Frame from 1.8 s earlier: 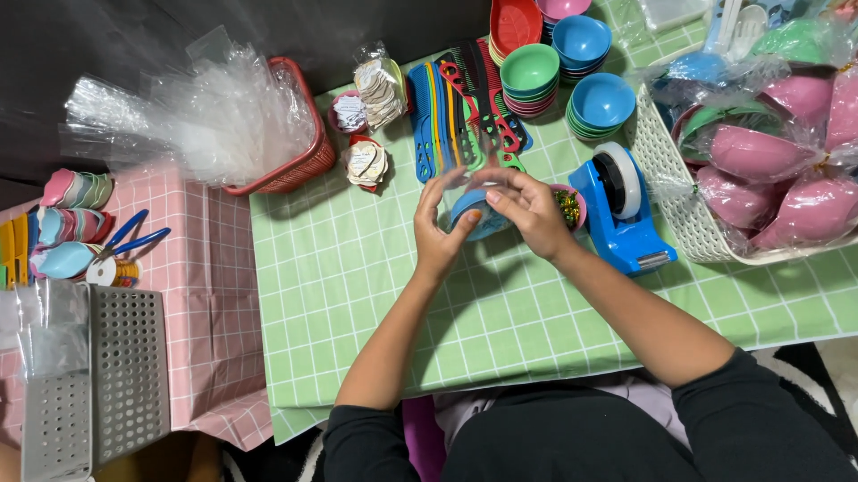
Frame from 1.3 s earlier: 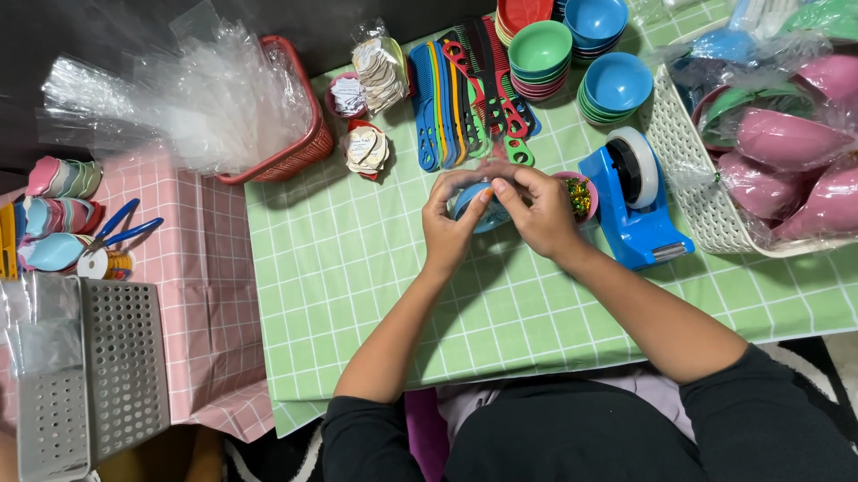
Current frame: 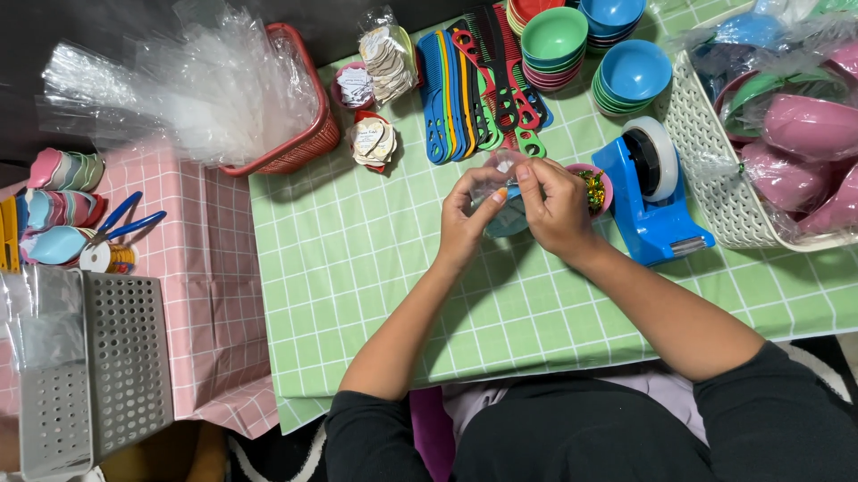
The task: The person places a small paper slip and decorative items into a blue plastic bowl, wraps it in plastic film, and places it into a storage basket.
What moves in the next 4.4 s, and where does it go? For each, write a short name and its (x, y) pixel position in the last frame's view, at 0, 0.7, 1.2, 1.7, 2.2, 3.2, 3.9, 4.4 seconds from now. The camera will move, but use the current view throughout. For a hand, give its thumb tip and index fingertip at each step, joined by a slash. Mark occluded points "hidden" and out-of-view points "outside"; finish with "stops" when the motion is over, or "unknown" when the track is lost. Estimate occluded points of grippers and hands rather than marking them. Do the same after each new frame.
blue bowl with paper slip in clear plastic bag: (505, 209) (507, 220) (509, 244) (502, 247) (510, 241) (509, 254) (515, 230) (513, 222)
left hand: (506, 190)/(504, 172) (505, 185)/(502, 181) (496, 189)/(503, 190) (483, 177)/(480, 172) (504, 187)/(503, 185) (494, 186)/(490, 178) (508, 198)/(497, 176) (498, 186)/(498, 179)
right hand: (528, 163)/(519, 185) (520, 167)/(511, 189) (498, 199)/(501, 208) (494, 206)/(509, 222) (509, 194)/(515, 209) (491, 229)/(509, 243) (502, 193)/(511, 210) (519, 178)/(508, 189)

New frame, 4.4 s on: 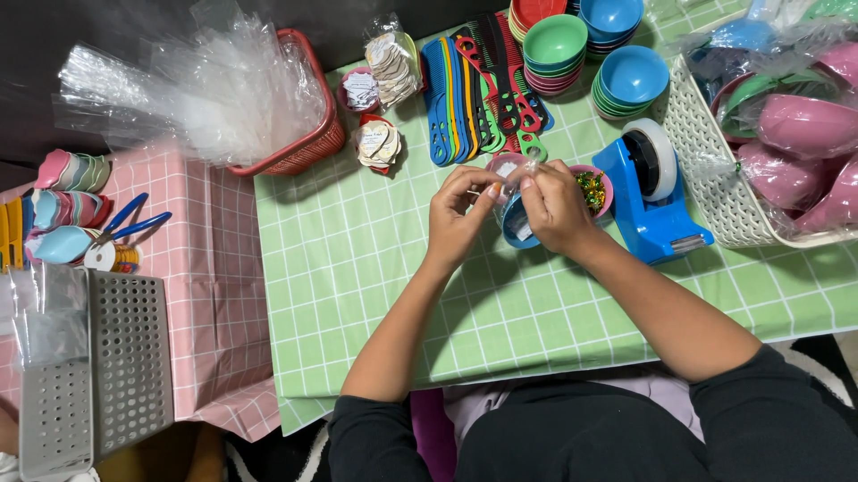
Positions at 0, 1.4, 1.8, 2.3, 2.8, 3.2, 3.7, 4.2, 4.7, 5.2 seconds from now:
blue bowl with paper slip in clear plastic bag: (517, 221) (519, 241) (516, 231) (518, 252) (520, 251) (518, 262) (525, 260) (502, 236) stops
left hand: (503, 185)/(503, 179) (508, 193)/(504, 178) (517, 199)/(512, 167) (514, 215)/(526, 215) (513, 226)/(527, 217) (519, 229)/(535, 232) (518, 231)/(536, 237) (494, 207)/(512, 200) stops
right hand: (523, 178)/(512, 189) (510, 202)/(511, 210) (513, 189)/(483, 166) (504, 201)/(477, 208) (511, 207)/(500, 201) (499, 207)/(496, 201) (544, 154)/(552, 148) (583, 194)/(578, 195) (581, 205)/(576, 196) (575, 194)/(575, 196)

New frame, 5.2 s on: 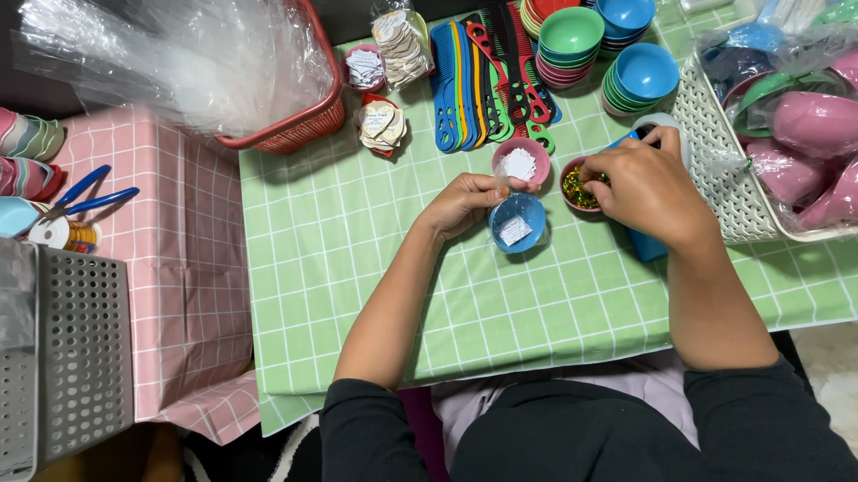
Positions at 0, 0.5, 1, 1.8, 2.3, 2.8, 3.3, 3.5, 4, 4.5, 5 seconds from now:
blue bowl with paper slip in clear plastic bag: (516, 222) (519, 226) (537, 241) (533, 235) (536, 230) (535, 231) (531, 228) (528, 229) (529, 226) (533, 227) (543, 216)
gold twist tie: hidden (587, 173) (547, 194) (546, 197) (544, 192) (541, 187) (540, 188) (538, 188) (542, 181) (546, 183) (553, 177)
left hand: (507, 198)/(525, 189) (511, 199)/(530, 192) (534, 209)/(550, 201) (530, 207)/(540, 201) (533, 203)/(540, 197) (536, 202)/(544, 200) (533, 200)/(537, 201) (532, 202)/(537, 199) (527, 198)/(534, 197) (531, 198)/(539, 196) (536, 191)/(546, 185)
right hand: (589, 184)/(589, 186) (595, 172)/(585, 169) (556, 198)/(554, 192) (555, 201)/(557, 199) (553, 193)/(552, 186) (551, 192)/(551, 184) (551, 190)/(546, 180) (548, 187)/(547, 184) (549, 174)/(542, 162) (554, 168)/(554, 172) (559, 164)/(561, 167)

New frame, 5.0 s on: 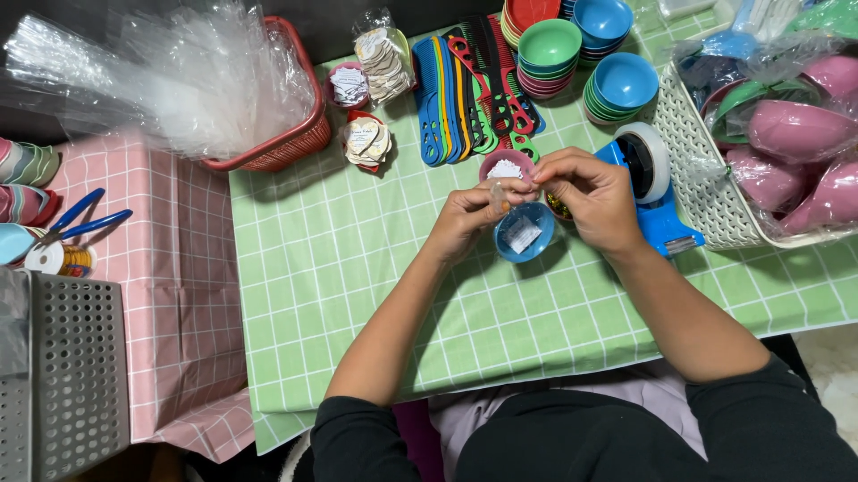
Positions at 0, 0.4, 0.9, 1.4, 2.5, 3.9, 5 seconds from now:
gold twist tie: (531, 190) (510, 199) (513, 202) (515, 202) (509, 202) (517, 197) (516, 201)
left hand: (515, 204)/(525, 198) (511, 199)/(504, 192) (513, 203)/(498, 194) (509, 205)/(507, 193) (509, 199)/(489, 187) (516, 205)/(509, 200) (516, 204)/(514, 197)
right hand: (536, 178)/(538, 180) (522, 187)/(515, 197) (511, 202)/(517, 186) (511, 197)/(519, 186) (506, 210)/(511, 196) (518, 196)/(520, 197) (518, 201)/(522, 202)

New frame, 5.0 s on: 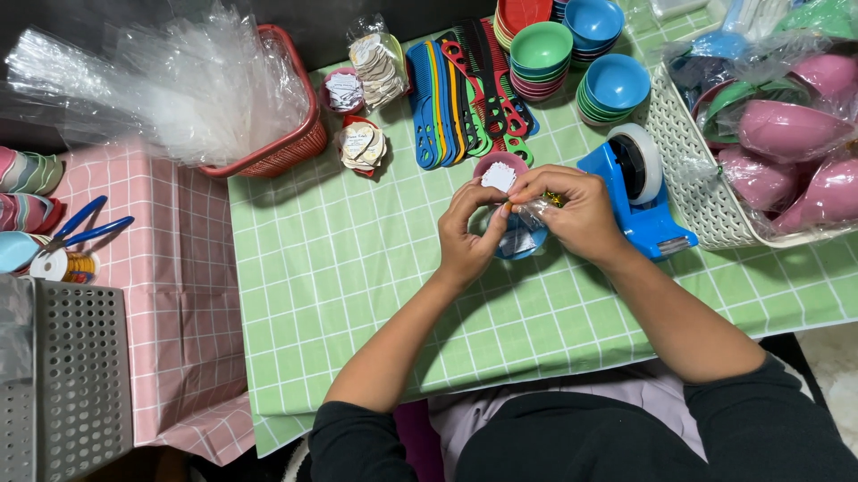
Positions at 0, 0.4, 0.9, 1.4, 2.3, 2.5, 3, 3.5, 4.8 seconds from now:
blue bowl with paper slip in clear plastic bag: (519, 233) (516, 225) (504, 223) (507, 224) (509, 224) (510, 223) (507, 226) (507, 241) (512, 234)
right hand: (510, 202)/(513, 203) (511, 202)/(511, 202) (517, 200)/(509, 194) (511, 200)/(509, 192) (522, 200)/(517, 197) (518, 199)/(516, 198) (526, 196)/(512, 215) (517, 208)/(502, 233) (511, 193)/(515, 189)

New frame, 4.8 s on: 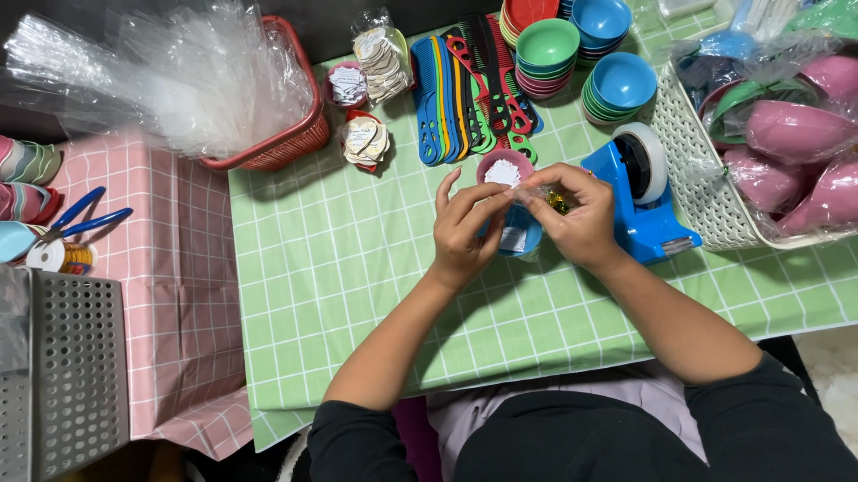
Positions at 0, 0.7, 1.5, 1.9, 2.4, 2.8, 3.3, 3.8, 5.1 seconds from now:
left hand: (508, 202)/(513, 195) (523, 209)/(522, 193) (526, 208)/(519, 205) (516, 199)/(511, 201) (502, 193)/(493, 197) (500, 188)/(498, 187) (490, 181)/(488, 179) (478, 180)/(461, 153) (509, 195)/(509, 193)
right hand: (516, 190)/(520, 185) (512, 188)/(521, 186) (519, 186)/(531, 192) (529, 177)/(536, 194) (496, 210)/(515, 170) (501, 193)/(518, 167) (510, 190)/(534, 155) (508, 197)/(527, 159) (523, 174)/(524, 178)

